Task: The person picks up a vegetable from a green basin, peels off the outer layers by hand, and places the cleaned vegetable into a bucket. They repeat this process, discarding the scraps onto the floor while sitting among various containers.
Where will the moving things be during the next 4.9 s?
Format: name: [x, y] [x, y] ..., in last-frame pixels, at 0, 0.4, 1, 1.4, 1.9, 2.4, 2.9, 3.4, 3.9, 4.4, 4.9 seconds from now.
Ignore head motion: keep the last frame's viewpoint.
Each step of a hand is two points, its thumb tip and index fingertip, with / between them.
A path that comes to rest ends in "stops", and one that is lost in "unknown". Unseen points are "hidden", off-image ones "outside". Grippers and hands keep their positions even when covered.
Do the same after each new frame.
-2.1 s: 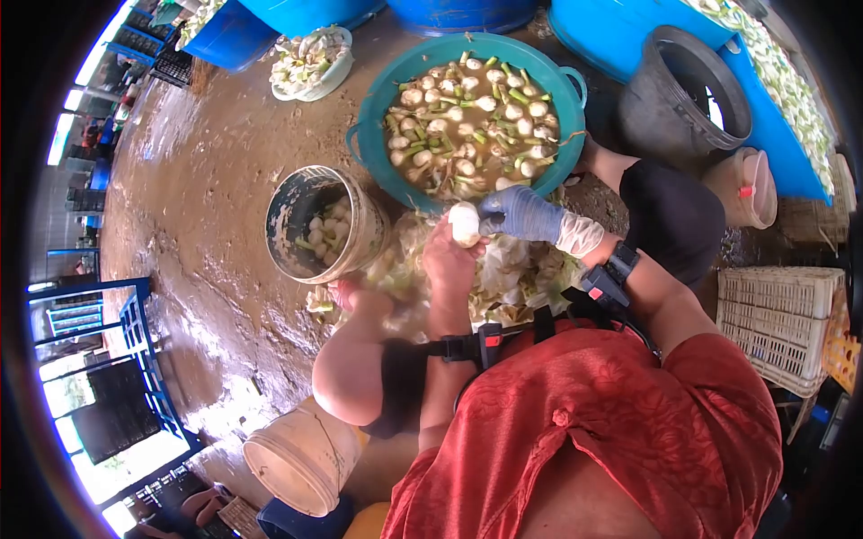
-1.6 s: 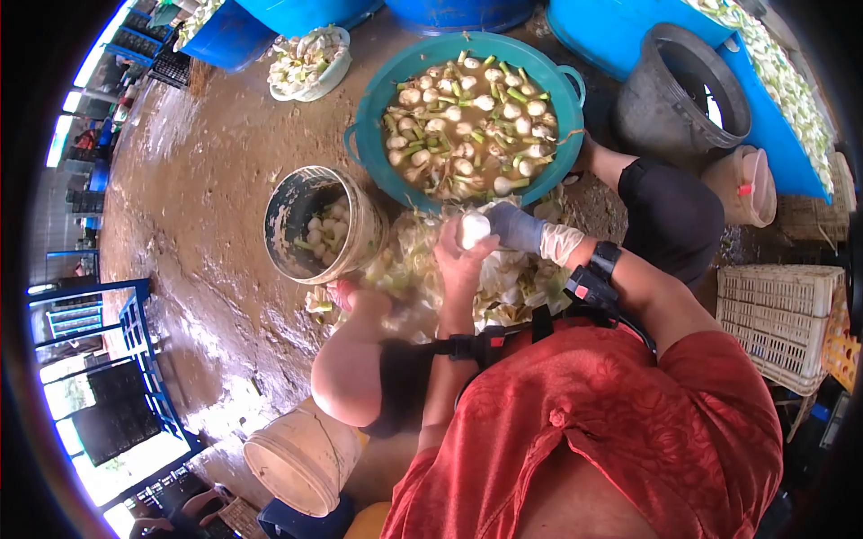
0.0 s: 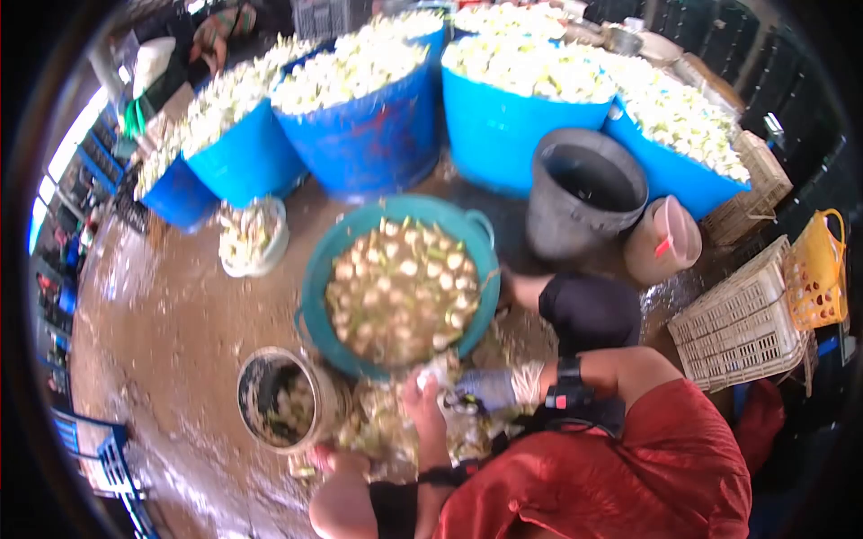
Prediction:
white garlic bulb: [431, 377] [507, 85] hidden hidden hidden hidden hidden hidden hidden hidden hidden
white garlic bulb: hidden hidden hidden hidden [396, 320] [389, 365] [408, 372] [404, 382] [414, 390] [413, 388] [423, 391]
small dark knife: [461, 399] hidden hidden hidden hidden hidden hidden [427, 365] [430, 373] [433, 380] hidden
left hand: [428, 379]/[422, 369] [436, 369]/[433, 362] [435, 374]/[444, 379] [411, 380]/[418, 379] [395, 379]/[401, 377] [387, 374]/[386, 364] [413, 380]/[397, 374] [405, 388]/[392, 383] [410, 395]/[399, 386] [401, 389]/[408, 380] [429, 395]/[421, 385]
right hand: [465, 401]/[454, 400] [515, 115]/[507, 122] [454, 288]/[454, 284] [394, 296]/[401, 277] [407, 326]/[397, 303] [406, 369]/[391, 352] [419, 359]/[418, 353] [420, 369]/[418, 362] [440, 361]/[441, 359] [428, 390]/[423, 379] [434, 388]/[434, 382]

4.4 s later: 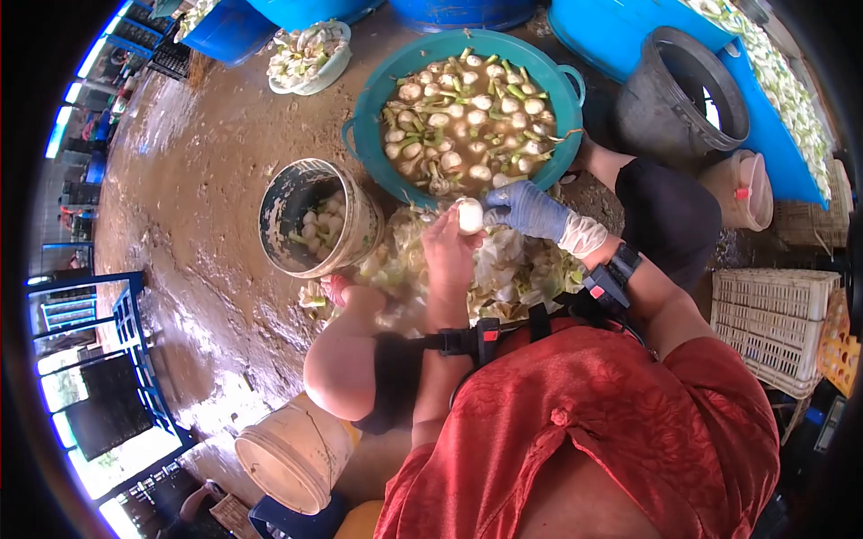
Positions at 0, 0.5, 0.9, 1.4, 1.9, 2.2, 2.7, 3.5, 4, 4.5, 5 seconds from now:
white garlic bulb: [469, 216] [477, 224] [482, 225] [353, 211] hidden hidden hidden hidden hidden hidden hidden
white garlic bulb: hidden hidden hidden hidden [431, 183] [424, 198] [458, 215] [464, 224] [477, 222] [472, 221] [475, 235]
left hand: [456, 213]/[465, 205] [487, 227]/[478, 215] [482, 229]/[483, 224] [350, 234]/[378, 208] [404, 216]/[412, 215] [425, 206]/[417, 200] [452, 216]/[455, 206] [461, 224]/[455, 211] [471, 228]/[465, 210] [450, 220]/[461, 206] [483, 233]/[476, 213]
right hand: [487, 222]/[483, 209] [489, 225]/[490, 219] [496, 238]/[484, 218] [539, 220]/[536, 212] [435, 185]/[426, 175] [431, 198]/[419, 185] [462, 199]/[460, 195] [482, 190]/[485, 191] [490, 196]/[491, 192] [499, 197]/[493, 190] [486, 225]/[488, 222]

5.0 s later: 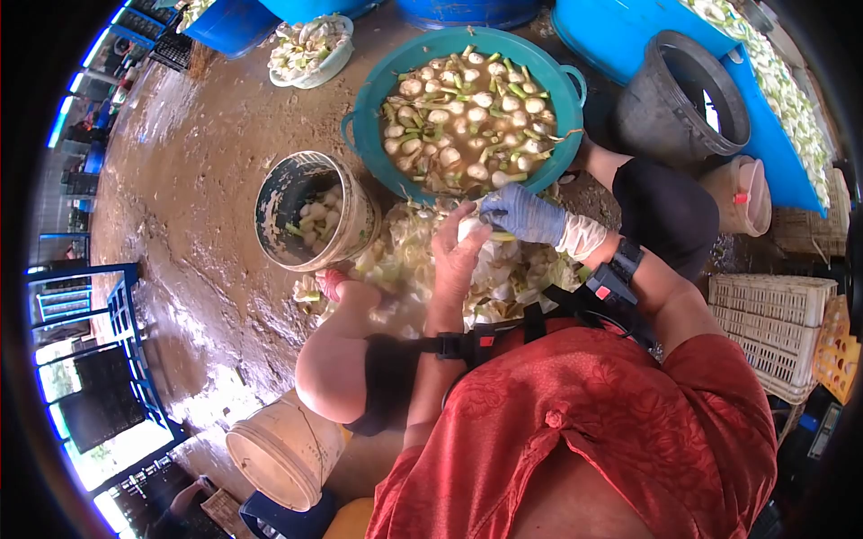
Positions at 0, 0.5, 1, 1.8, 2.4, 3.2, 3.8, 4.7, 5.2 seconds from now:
white garlic bulb: [473, 230] [474, 231] [404, 227] hidden hidden hidden hidden hidden hidden
white garlic bulb: [477, 172] [477, 172] [477, 172] [444, 175] [450, 212] [459, 218] [457, 224] [458, 208] [459, 214]
left hand: [481, 229]/[474, 208] [472, 221]/[481, 221] [390, 225]/[405, 209] [427, 197]/[432, 196] [452, 215]/[444, 204] [454, 218]/[450, 207] [447, 213]/[460, 202] [472, 221]/[447, 198] [466, 221]/[445, 200]
right hand: [485, 221]/[486, 218] [492, 227]/[481, 218] [537, 229]/[531, 221] [453, 192]/[440, 170] [464, 208]/[469, 202] [471, 204]/[476, 199] [474, 220]/[470, 207] [470, 191]/[475, 208] [467, 207]/[470, 208]

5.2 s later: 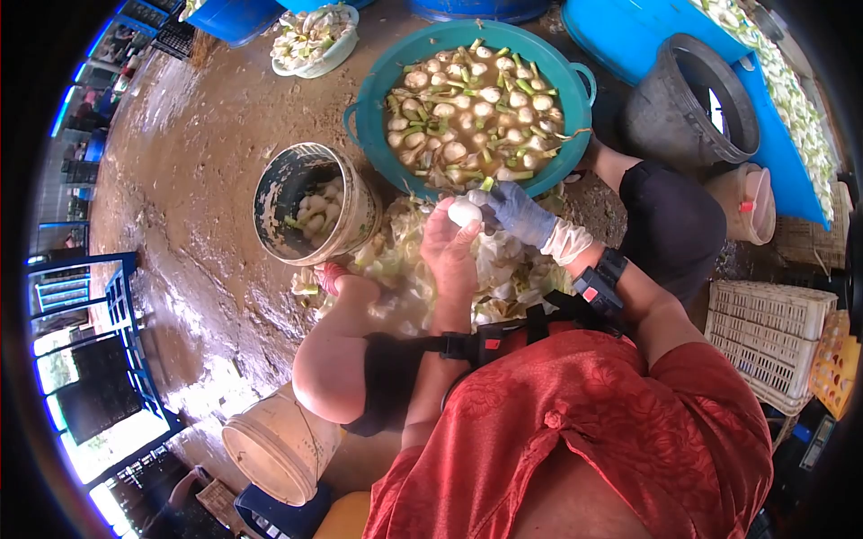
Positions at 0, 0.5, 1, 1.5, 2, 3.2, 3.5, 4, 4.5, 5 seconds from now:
white garlic bulb: [464, 213] [468, 213] [465, 215] [453, 229] [472, 238] hidden hidden hidden hidden hidden
white garlic bulb: hidden hidden hidden hidden hidden [430, 185] [429, 206] [448, 223] [451, 226] [459, 233]
small dark knife: [488, 216] [492, 212] [489, 215] [486, 218] [484, 222] [461, 217] [455, 216] [466, 214] [471, 215] [472, 219]
left hand: [471, 221]/[450, 198] [443, 212]/[464, 210] [440, 212]/[463, 205] [436, 215]/[441, 197] [473, 216]/[472, 199] [387, 212]/[400, 206] [418, 210]/[416, 197] [456, 235]/[444, 213] [457, 239]/[446, 217] [458, 243]/[449, 220]
right hand: [472, 206]/[476, 207] [474, 224]/[474, 206] [481, 211]/[478, 201] [512, 236]/[509, 227] [481, 227]/[485, 219] [444, 197]/[446, 190] [440, 223]/[431, 203] [453, 218]/[448, 206] [462, 222]/[455, 207] [486, 208]/[489, 204]

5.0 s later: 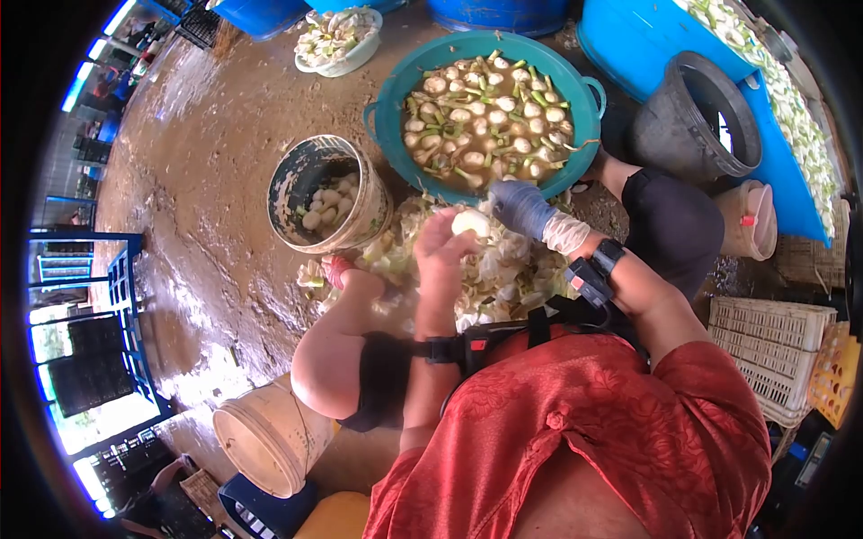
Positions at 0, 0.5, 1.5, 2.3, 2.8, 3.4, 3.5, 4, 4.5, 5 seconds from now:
white garlic bulb: [471, 224] [460, 217] [459, 228] [465, 220] [441, 214] [465, 217] stops
left hand: [468, 233]/[461, 211] [452, 215]/[451, 201] [454, 232]/[458, 210] [451, 214]/[456, 203] [435, 216]/[439, 200] [455, 216]/[455, 203] [457, 218]/[454, 207] [453, 216]/[453, 203] [491, 225]/[467, 208] [475, 222]/[460, 199]
right hand: [496, 206]/[499, 203] [477, 227]/[468, 204] [503, 221]/[498, 215] [492, 237]/[486, 225] [500, 237]/[494, 235] [471, 213]/[469, 201] [473, 208]/[470, 201] [487, 200]/[489, 192] [481, 208]/[480, 198] [486, 198]/[486, 196]

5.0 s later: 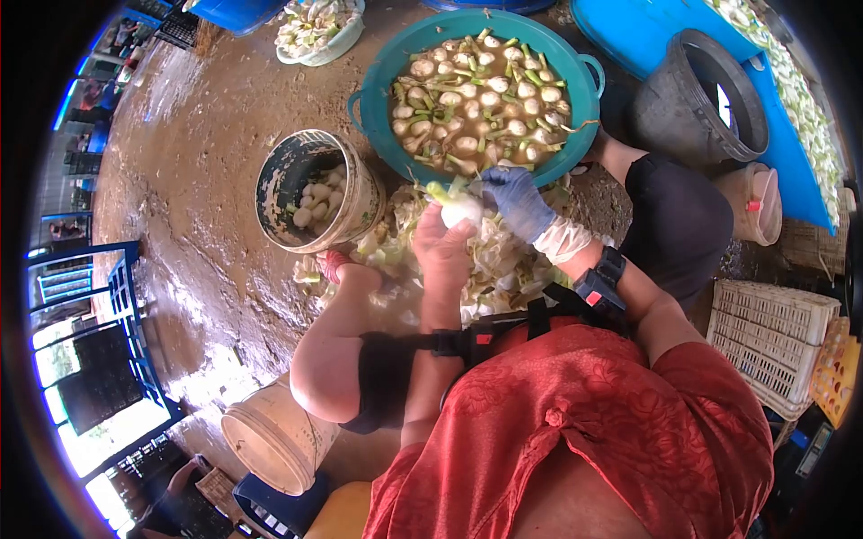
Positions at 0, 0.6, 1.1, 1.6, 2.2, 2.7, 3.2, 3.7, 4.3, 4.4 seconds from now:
white garlic bulb: [467, 143] [467, 143] [467, 143] [467, 143] [460, 141] [415, 171] [451, 196] [497, 203] [460, 208] [461, 206]
small dark knife: hidden [481, 203] hidden hidden hidden [448, 178] [492, 196] [514, 192] [540, 188] [539, 195]
left hand: [468, 220]/[451, 195] [473, 227]/[462, 201] [473, 233]/[454, 201] [420, 212]/[444, 203] [441, 197]/[446, 193] [431, 190]/[424, 183] [457, 203]/[455, 182] [506, 200]/[499, 184] [459, 201]/[468, 187] [461, 204]/[464, 188]
right hand: [479, 190]/[479, 188] [466, 216]/[465, 201] [479, 197]/[473, 190] [496, 232]/[501, 224] [461, 144]/[463, 132] [429, 168]/[425, 161] [476, 179]/[475, 176] [528, 181]/[534, 184] [528, 199]/[528, 190] [516, 200]/[517, 186]

